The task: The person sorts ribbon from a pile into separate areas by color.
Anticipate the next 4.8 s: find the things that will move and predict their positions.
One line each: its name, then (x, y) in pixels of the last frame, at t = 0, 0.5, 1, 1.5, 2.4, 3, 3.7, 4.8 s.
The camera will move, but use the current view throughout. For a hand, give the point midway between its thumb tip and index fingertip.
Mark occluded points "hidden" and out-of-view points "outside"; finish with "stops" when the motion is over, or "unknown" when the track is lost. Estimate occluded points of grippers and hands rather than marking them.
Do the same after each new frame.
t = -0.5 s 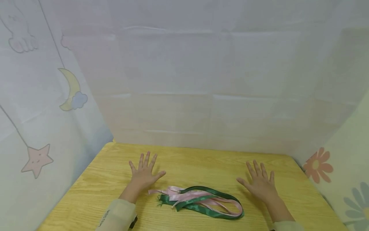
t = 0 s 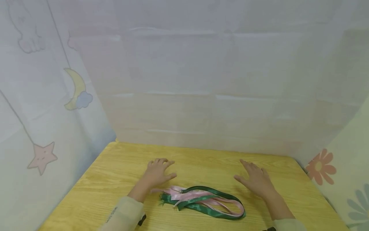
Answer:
green satin ribbon: (232, 197) (232, 197) (232, 197) (232, 197) (198, 187) (199, 182) (210, 184) (222, 189)
left hand: (178, 170) (189, 186) (189, 191) (190, 192) (200, 188) (196, 181) (187, 176) (184, 175)
right hand: (242, 169) (229, 179) (224, 183) (219, 183) (202, 187) (207, 185) (222, 190) (239, 198)

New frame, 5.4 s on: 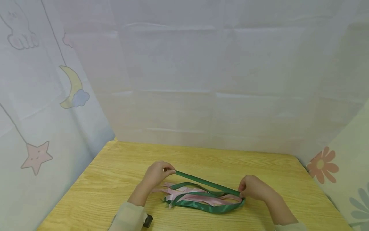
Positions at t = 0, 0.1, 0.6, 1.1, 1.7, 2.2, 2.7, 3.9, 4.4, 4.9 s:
green satin ribbon: (225, 189) (225, 189) (226, 189) (224, 190) (222, 187) (218, 186) (210, 182) (205, 174) stops
left hand: (179, 173) (179, 173) (176, 171) (171, 168) (164, 164) (158, 160) (148, 156) (143, 163) (145, 164) (146, 161)
right hand: (245, 197) (246, 197) (251, 199) (256, 200) (260, 202) (264, 205) (266, 206) (270, 176) stops

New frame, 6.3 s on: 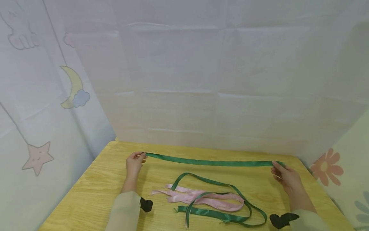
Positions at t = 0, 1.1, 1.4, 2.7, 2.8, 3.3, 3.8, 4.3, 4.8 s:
left hand: (147, 153) (152, 154) (153, 156) (154, 160) (154, 161) (154, 160) (153, 161) (152, 161) (150, 158)
right hand: (279, 162) (269, 163) (274, 167) unknown

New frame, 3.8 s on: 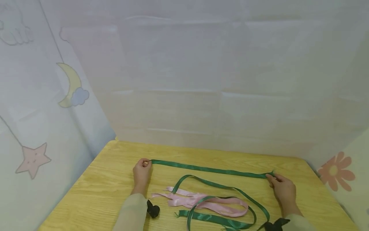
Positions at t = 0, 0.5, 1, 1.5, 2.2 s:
left hand: (153, 162) (152, 162) (150, 159) (141, 155) (179, 178)
right hand: (277, 175) (276, 175) (282, 171) (285, 170) (250, 172)

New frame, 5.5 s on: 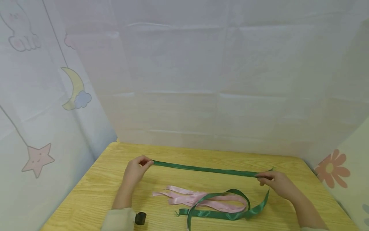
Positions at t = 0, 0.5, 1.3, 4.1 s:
left hand: (156, 164) (148, 165) (141, 168) (148, 167)
right hand: (262, 180) (275, 183) (287, 182) (280, 177)

